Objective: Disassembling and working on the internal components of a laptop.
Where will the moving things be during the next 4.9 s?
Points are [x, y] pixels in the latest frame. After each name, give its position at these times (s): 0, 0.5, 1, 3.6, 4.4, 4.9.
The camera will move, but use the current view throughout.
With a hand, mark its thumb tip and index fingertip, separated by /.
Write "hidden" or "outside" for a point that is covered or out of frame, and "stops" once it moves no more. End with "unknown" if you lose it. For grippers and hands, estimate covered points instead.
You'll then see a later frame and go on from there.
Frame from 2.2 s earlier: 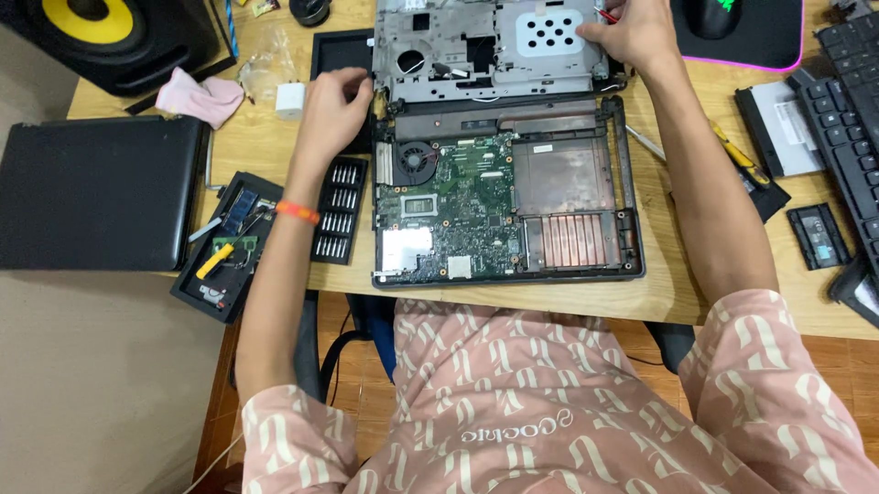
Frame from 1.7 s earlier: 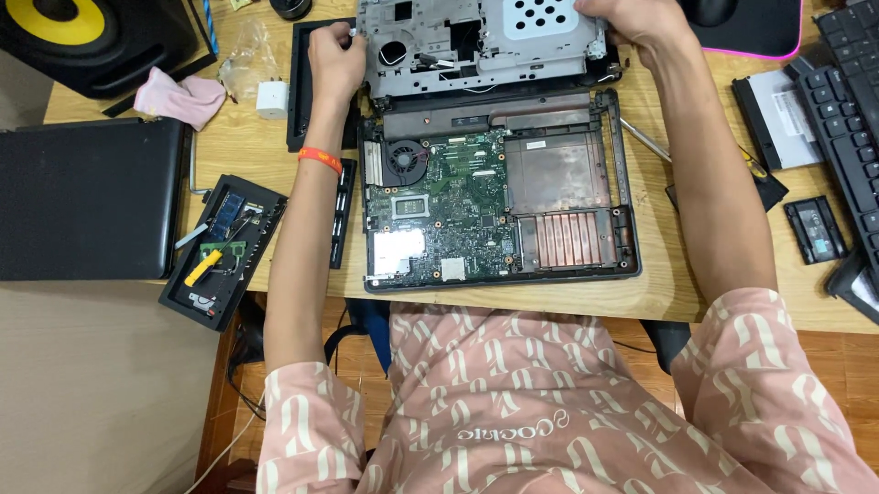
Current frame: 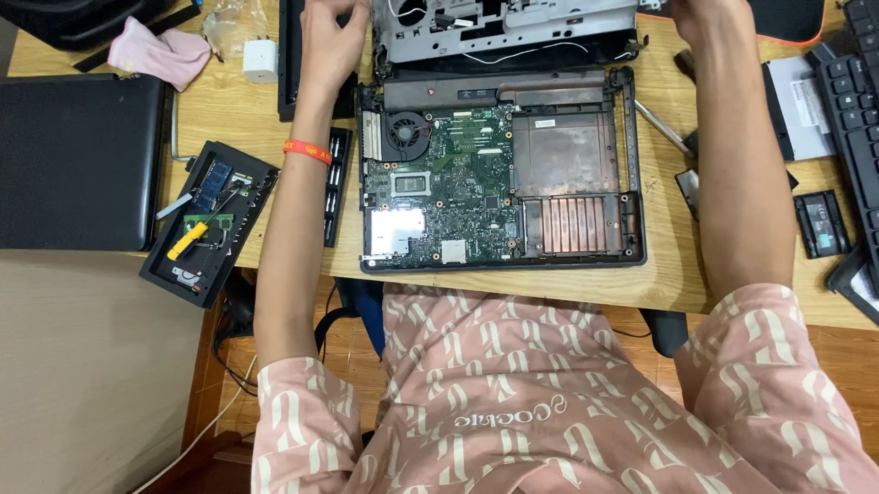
gray laptop palmrest cover with touchpad: [501, 16] [412, 5] hidden [505, 74] [495, 72] [517, 62]
left hand: [366, 1]/[363, 4] outside [428, 37]/[435, 7] unknown

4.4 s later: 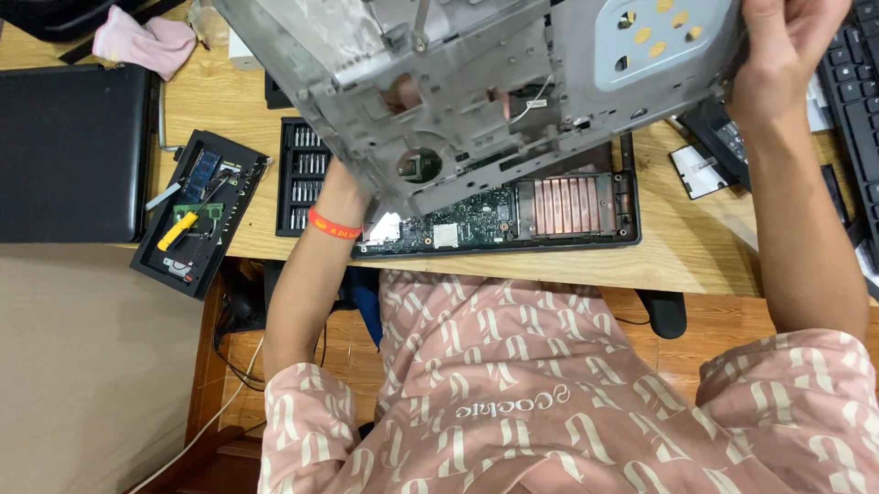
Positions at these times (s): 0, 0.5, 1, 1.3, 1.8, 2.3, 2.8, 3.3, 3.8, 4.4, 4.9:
gray laptop palmrest cover with touchpad: [488, 62] [507, 51] [537, 186] [488, 196] [500, 256] [501, 296] [500, 296] [484, 220] [488, 215] [486, 209] [496, 175]
white and black antenna wires: [529, 104] [529, 104] hidden hidden hidden [499, 142] [500, 141] [527, 103] [561, 56] hidden hidden
left hand: [343, 74]/[438, 54] [272, 89]/[296, 4] [429, 262]/[462, 258] [379, 288]/[405, 279] [393, 314]/[430, 303] [403, 343]/[443, 330] [404, 344]/[440, 327] [400, 273]/[426, 269] [357, 222]/[409, 200] [384, 228]/[409, 213] [382, 207]/[400, 192]
right hand: outside [766, 1]/outside outside/[758, 26] [638, 74]/[635, 65] [601, 112]/[589, 89] [556, 102]/[562, 81] [553, 101]/[549, 83] [606, 37]/[589, 59] [619, 79]/[604, 77] unknown

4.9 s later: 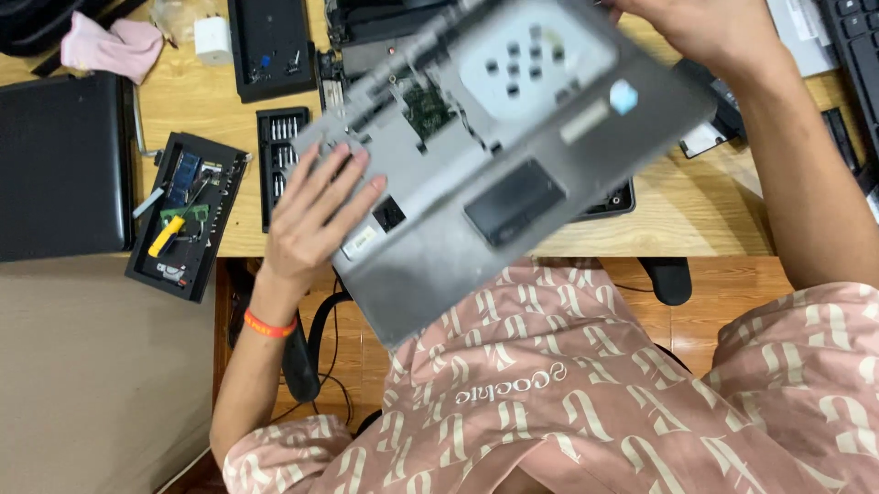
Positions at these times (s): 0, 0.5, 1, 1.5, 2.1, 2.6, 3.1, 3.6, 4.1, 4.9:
gray laptop palmrest cover with touchpad: [483, 154] [489, 185] [481, 149] [483, 162] [486, 160] [478, 145] stops
white and black antenna wires: hidden hidden hidden hidden hidden hidden outside outside outside [489, 10]
small red screwdriver: hidden hidden [623, 38] [634, 29] [664, 4] hidden hidden hidden [662, 5] [624, 38]
left hand: [369, 201]/[384, 185] [377, 178]/[411, 174] [350, 169]/[399, 142] [319, 197]/[382, 149] [464, 286]/[486, 198] [429, 273]/[467, 194] [470, 197]/[472, 137] [590, 39]/[587, 17] [555, 4]/outside [573, 35]/[578, 24]
right hand: outside/[610, 0] outside/[595, 11] [605, 46]/[602, 23] [616, 32]/[617, 15] [647, 12]/[652, 22] unknown

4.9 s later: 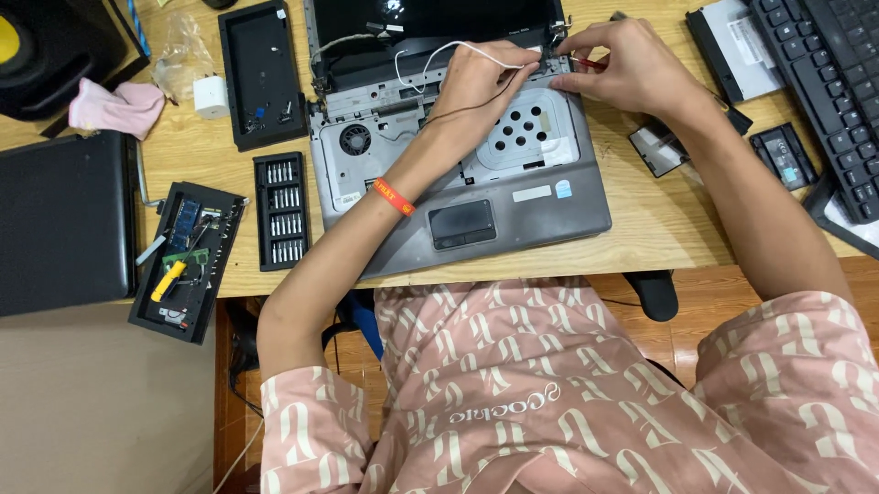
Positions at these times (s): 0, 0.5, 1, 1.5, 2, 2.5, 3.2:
white and black antenna wires: [456, 49] [457, 63] [451, 43] [458, 96] [456, 103] [477, 44] [453, 104]
small red screwdriver: [588, 63] [584, 40] [592, 48] [595, 44] [596, 41] [603, 40] hidden
left hand: [537, 66]/[541, 56] [537, 64]/[549, 53] [537, 46]/[547, 33] [528, 89]/[538, 78] [525, 76]/[536, 62] [578, 18]/[574, 11] [523, 73]/[541, 55]
right hand: [557, 86]/[563, 49] [554, 56]/[556, 30] [560, 59]/[567, 36] [561, 57]/[564, 32] [567, 54]/[559, 35] [570, 51]/[567, 47] [568, 41]/[578, 40]

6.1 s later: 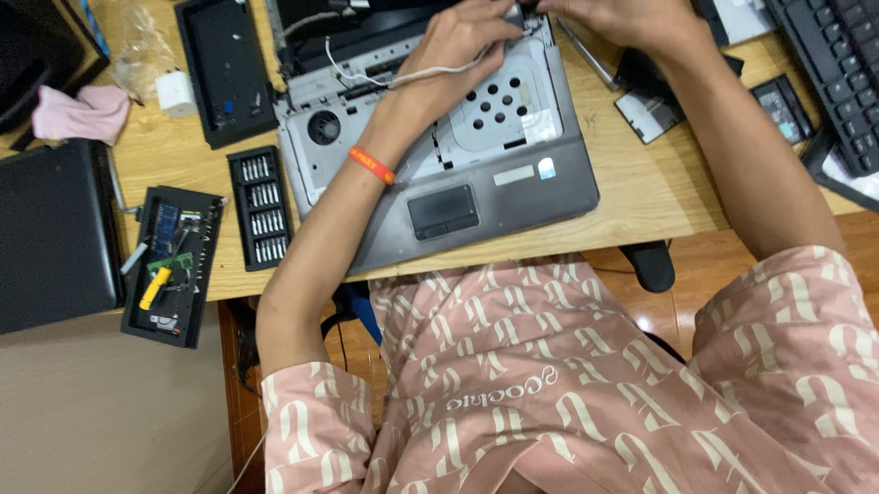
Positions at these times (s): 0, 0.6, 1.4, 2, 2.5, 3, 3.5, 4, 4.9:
white and black antenna wires: [419, 74] [412, 77] [414, 85] [423, 98] [444, 103] [447, 105] [448, 94] [448, 105] [442, 103]
small red screwdriver: hidden hidden [584, 2] [586, 4] [581, 7] [581, 10] [578, 11] [573, 1] [565, 9]
left hand: [501, 50]/[513, 33] [496, 55]/[509, 43] [491, 59]/[502, 37] [495, 53]/[501, 38] [522, 68]/[510, 45] [519, 51]/[519, 40] [518, 42]/[508, 38] [510, 57]/[512, 44] [511, 62]/[513, 55]

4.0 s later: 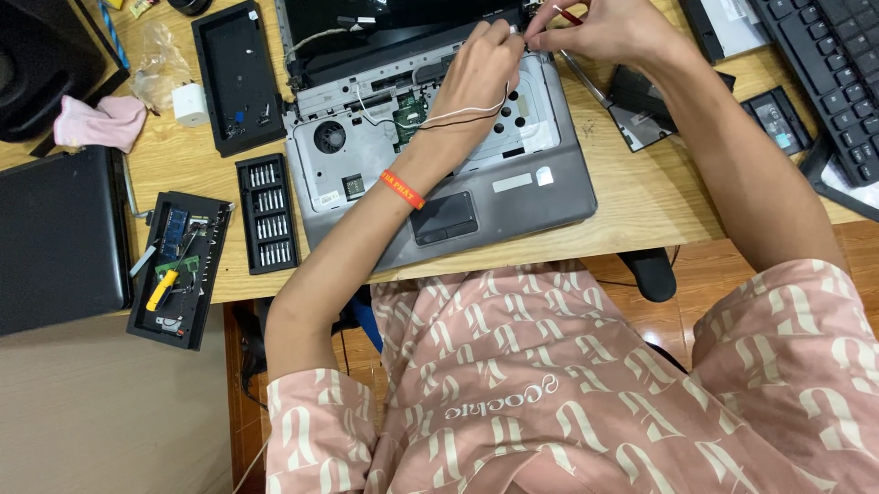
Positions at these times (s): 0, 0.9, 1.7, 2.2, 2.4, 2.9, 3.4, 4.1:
small red screwdriver: [569, 16] [560, 23] outside [550, 11] stops
right hand: [532, 46]/[530, 36] [526, 45]/[528, 29] outside outside outside outside outside outside

